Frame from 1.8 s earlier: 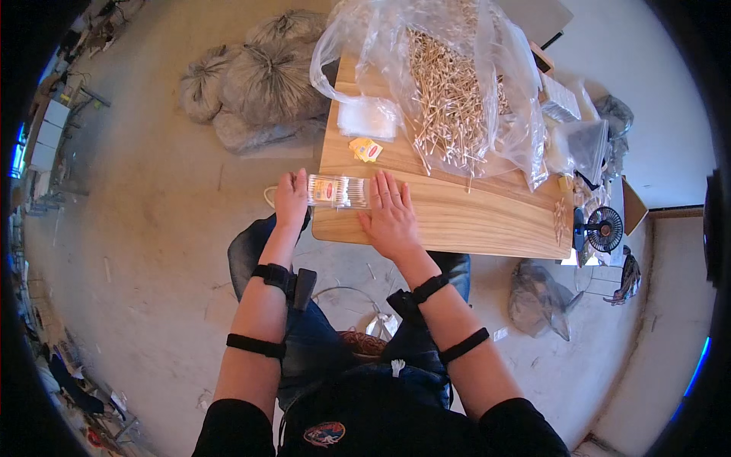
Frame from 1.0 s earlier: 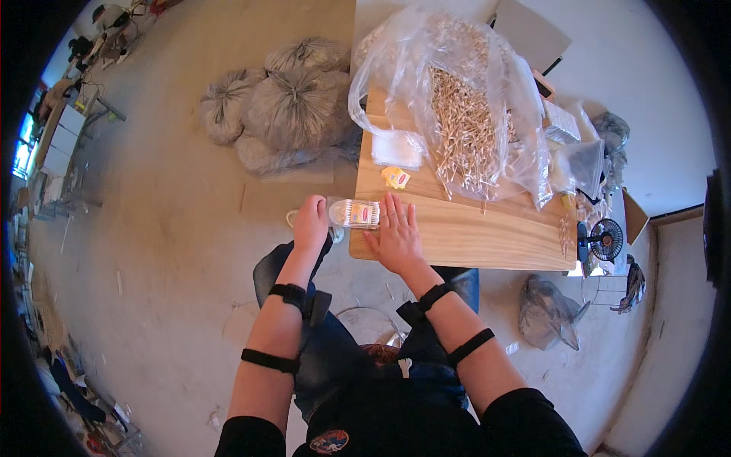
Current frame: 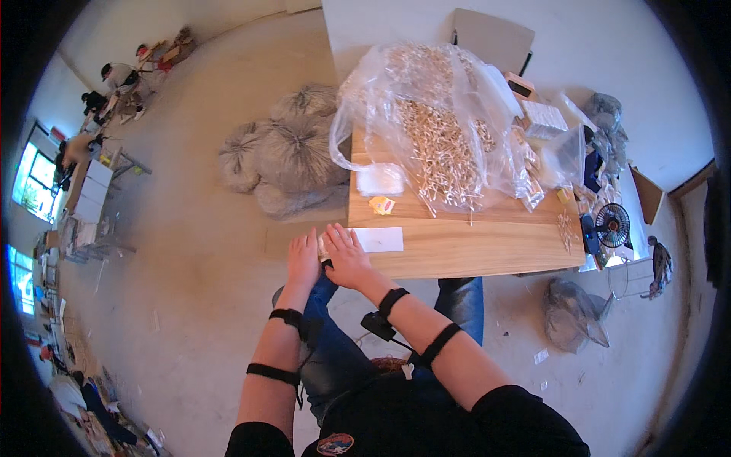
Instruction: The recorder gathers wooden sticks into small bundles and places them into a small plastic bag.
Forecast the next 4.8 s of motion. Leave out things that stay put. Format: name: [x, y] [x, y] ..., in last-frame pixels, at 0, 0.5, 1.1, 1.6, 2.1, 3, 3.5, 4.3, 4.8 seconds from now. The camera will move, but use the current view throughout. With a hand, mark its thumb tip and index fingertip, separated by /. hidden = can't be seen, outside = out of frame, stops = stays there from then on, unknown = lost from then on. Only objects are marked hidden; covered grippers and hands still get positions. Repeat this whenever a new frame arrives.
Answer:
small clear plastic bag with yellow label: [324, 248] hidden hidden [397, 290] [405, 287] [404, 286] [404, 291] [411, 287] [408, 286]
bundle of wooden cotton swabs: [324, 248] hidden hidden hidden [404, 291] stops
left hand: [315, 251]/[313, 229] [364, 261]/[359, 236] [396, 271]/[389, 248] [411, 308]/[416, 282] [421, 313]/[427, 292] [395, 271]/[400, 267] [399, 277]/[402, 272] [410, 277]/[409, 275] [403, 275]/[400, 276]
right hand: [328, 267]/[327, 234] [377, 284]/[368, 242] [402, 301]/[388, 267] [408, 301]/[408, 299] [428, 287]/[431, 283] stops

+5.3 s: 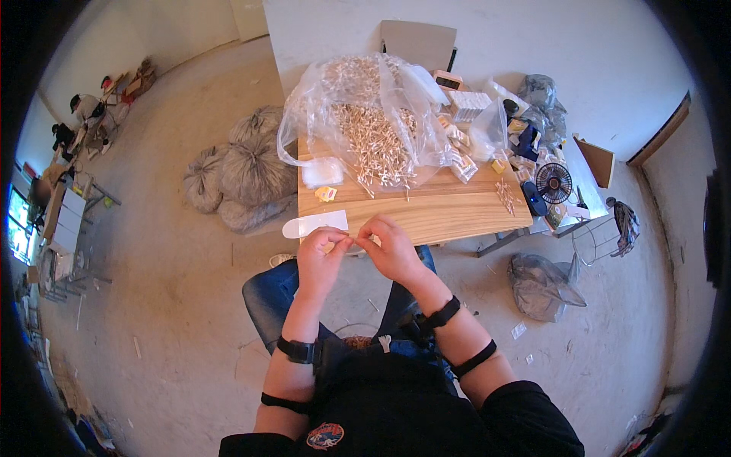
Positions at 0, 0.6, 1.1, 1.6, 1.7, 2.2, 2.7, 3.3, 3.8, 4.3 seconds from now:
small clear plastic bag with yellow label: [354, 246] [356, 237] [357, 244] [352, 247] [359, 253] [368, 267] [464, 186] [478, 177] stops
bundle of wooden cotton swabs: [354, 249] [356, 240] [357, 248] [352, 250] [358, 256] [367, 269] [464, 186] [478, 177] stops
left hand: [348, 242]/[343, 241] [358, 229]/[346, 232] [353, 232]/[353, 236] [345, 233]/[349, 233] [354, 241]/[354, 242] [361, 253]/[350, 256] [346, 244]/[341, 236] [331, 201]/[322, 183] [331, 194]/[322, 181] [313, 194]/[313, 185]
right hand: [360, 241]/[365, 238] [362, 226]/[365, 229] [359, 231]/[365, 233] [354, 241]/[356, 239] [361, 240]/[364, 239] [376, 255]/[390, 255] [465, 194]/[468, 197] [419, 209]/[423, 215] stops

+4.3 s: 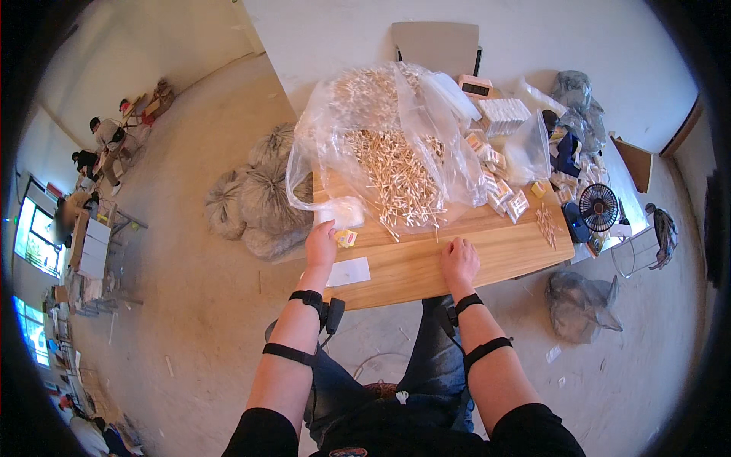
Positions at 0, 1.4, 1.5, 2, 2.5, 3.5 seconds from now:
small empty clear plastic bag: [336, 217] [342, 241] [362, 270] [393, 314] [403, 345] [390, 350]
left hand: [332, 233]/[332, 221] [334, 241]/[335, 240] [353, 268]/[355, 268] [386, 303]/[385, 307] [392, 331]/[393, 330] [388, 353]/[390, 330]
right hand: [451, 244]/[455, 248] [453, 241]/[458, 246] [436, 242]/[435, 249] [402, 308]/[398, 309] [395, 326]/[407, 330] [401, 356]/[378, 351]

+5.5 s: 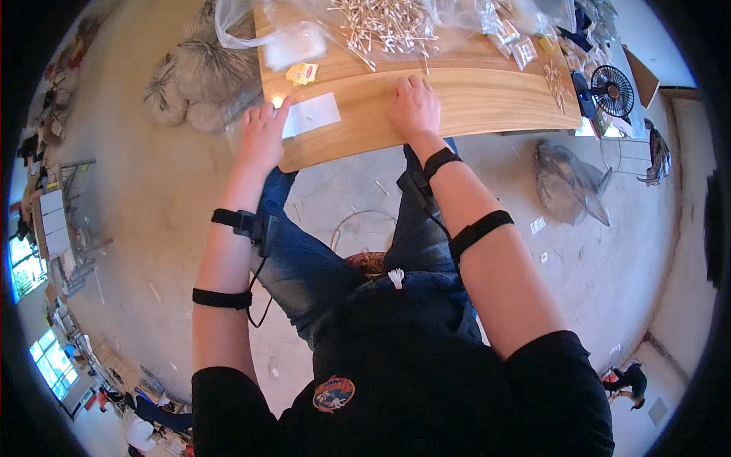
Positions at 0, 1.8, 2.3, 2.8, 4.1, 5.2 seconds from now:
small empty clear plastic bag: [238, 130] [280, 123] [270, 129] [254, 130] [259, 126] [269, 128]
left hand: [271, 134]/[286, 101] [272, 137]/[280, 104] [275, 137]/[268, 114] [282, 129]/[267, 119] [288, 122]/[278, 108] [323, 110]/[311, 88]

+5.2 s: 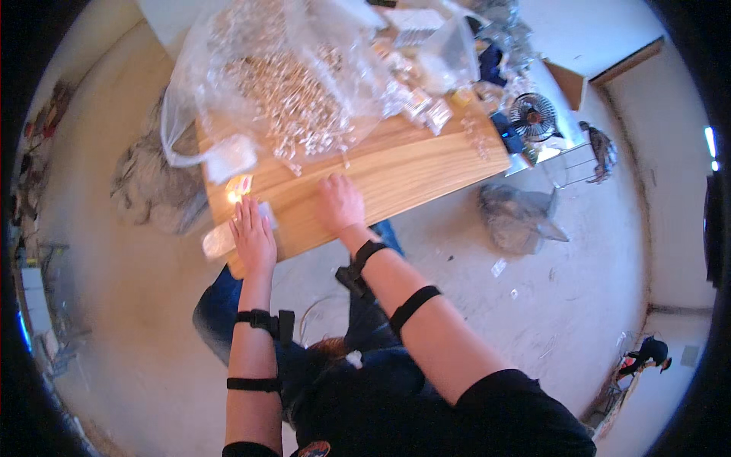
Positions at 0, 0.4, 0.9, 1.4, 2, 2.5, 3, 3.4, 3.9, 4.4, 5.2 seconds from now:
bundle of wooden cotton swabs: hidden hidden [305, 194] [303, 206] [304, 213] [306, 218] [306, 215] stops
left hand: [265, 219]/[251, 199] [286, 213]/[274, 197] [289, 214]/[275, 195] [297, 216]/[286, 198] [305, 220]/[289, 204] [305, 225]/[291, 214] [307, 222]/[292, 207] [305, 223]/[291, 214] [306, 221]/[285, 204] [309, 222]/[291, 205] [311, 222]/[293, 206]
right hand: [323, 195]/[325, 190] [309, 182]/[311, 171] [316, 194]/[319, 192] [308, 201]/[309, 197] [319, 195]/[324, 190] [351, 166]/[356, 162] [321, 183]/[324, 177] [343, 157]/[350, 154] [317, 198]/[318, 193] [314, 177]/[314, 171] [291, 151]/[301, 148]

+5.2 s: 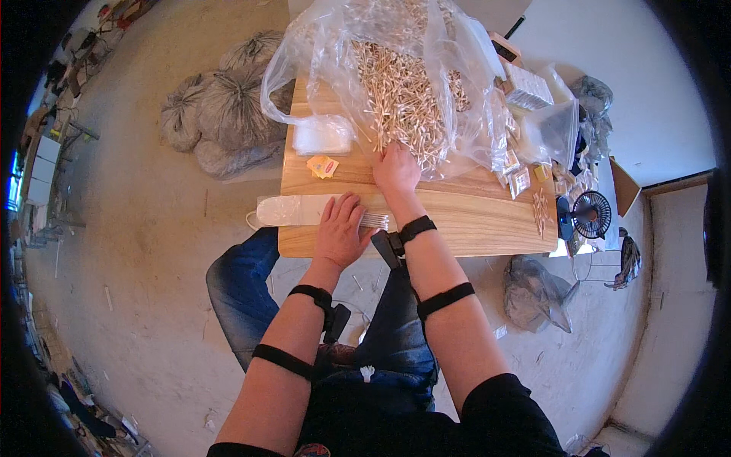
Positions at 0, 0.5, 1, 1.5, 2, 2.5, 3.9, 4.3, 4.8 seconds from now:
left hand: [373, 231]/[362, 208] [372, 229]/[359, 200] [371, 230]/[360, 197] [377, 229]/[360, 196] [372, 228]/[356, 203] [374, 228]/[357, 194] unknown
right hand: [379, 154]/[389, 156] [389, 207]/[395, 206] [383, 201]/[386, 198] [378, 161]/[389, 161] [386, 203]/[392, 200] [378, 201]/[375, 198] [392, 225]/[387, 222] [391, 222]/[385, 219] [386, 220]/[383, 214]

